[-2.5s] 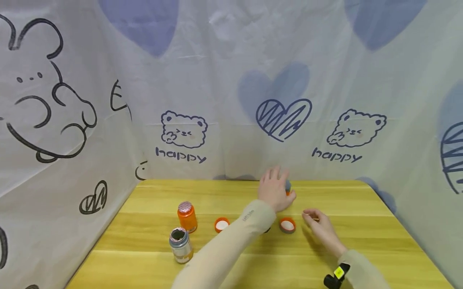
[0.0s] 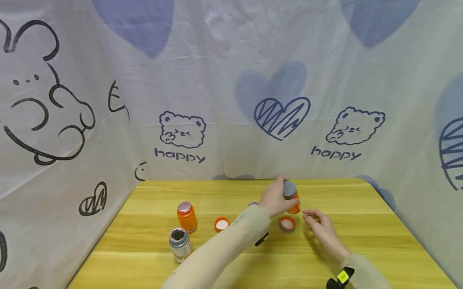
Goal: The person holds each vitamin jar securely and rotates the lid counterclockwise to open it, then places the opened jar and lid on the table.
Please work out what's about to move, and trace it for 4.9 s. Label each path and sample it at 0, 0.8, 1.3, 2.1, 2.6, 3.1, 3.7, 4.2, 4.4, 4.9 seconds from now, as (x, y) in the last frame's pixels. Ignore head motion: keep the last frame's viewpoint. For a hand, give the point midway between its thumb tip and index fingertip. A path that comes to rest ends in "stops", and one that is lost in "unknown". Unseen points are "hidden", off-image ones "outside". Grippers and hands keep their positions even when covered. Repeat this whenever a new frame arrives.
orange vitamin jar: (293, 205) (273, 238) (253, 249) (250, 254) (250, 252) (250, 250) (250, 248) (249, 248) (249, 248) (250, 242)
gray jar lid: (289, 189) (272, 216) (259, 230) (258, 236) (258, 234) (256, 234) (258, 233) stops
left hand: (289, 189) (275, 210) (261, 223) (258, 231) (257, 231) (256, 231) (257, 231) (257, 231) (257, 232) (257, 236)
right hand: (299, 210) (292, 211) (279, 216) (272, 221) (268, 218) (257, 220) (249, 228) (248, 229) (248, 229) (252, 225)

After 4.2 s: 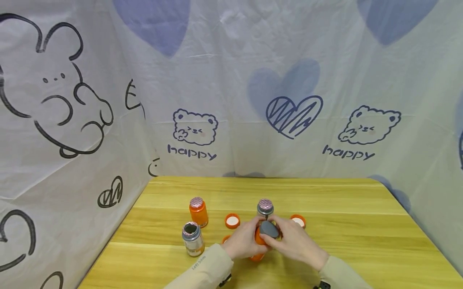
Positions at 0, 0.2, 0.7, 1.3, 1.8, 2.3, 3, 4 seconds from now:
orange vitamin jar: (260, 245) (259, 245) (260, 239) (262, 236) (265, 235) (268, 239) (268, 243) (264, 243)
left hand: (268, 228) (268, 229) (267, 233) (263, 229) (264, 227) (266, 233) (267, 239) (266, 239)
right hand: (259, 225) (259, 226) (262, 222) (264, 219) (265, 216) (269, 220) (270, 226) (267, 226)

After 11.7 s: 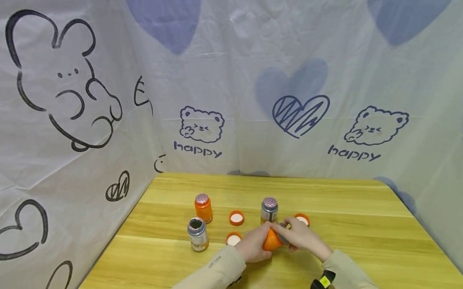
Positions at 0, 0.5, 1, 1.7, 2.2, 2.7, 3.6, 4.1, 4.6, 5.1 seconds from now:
right hand: (272, 224) (272, 225) (271, 227) (271, 233) (272, 232) (267, 225) (273, 224) (273, 225) (272, 226) (273, 229)

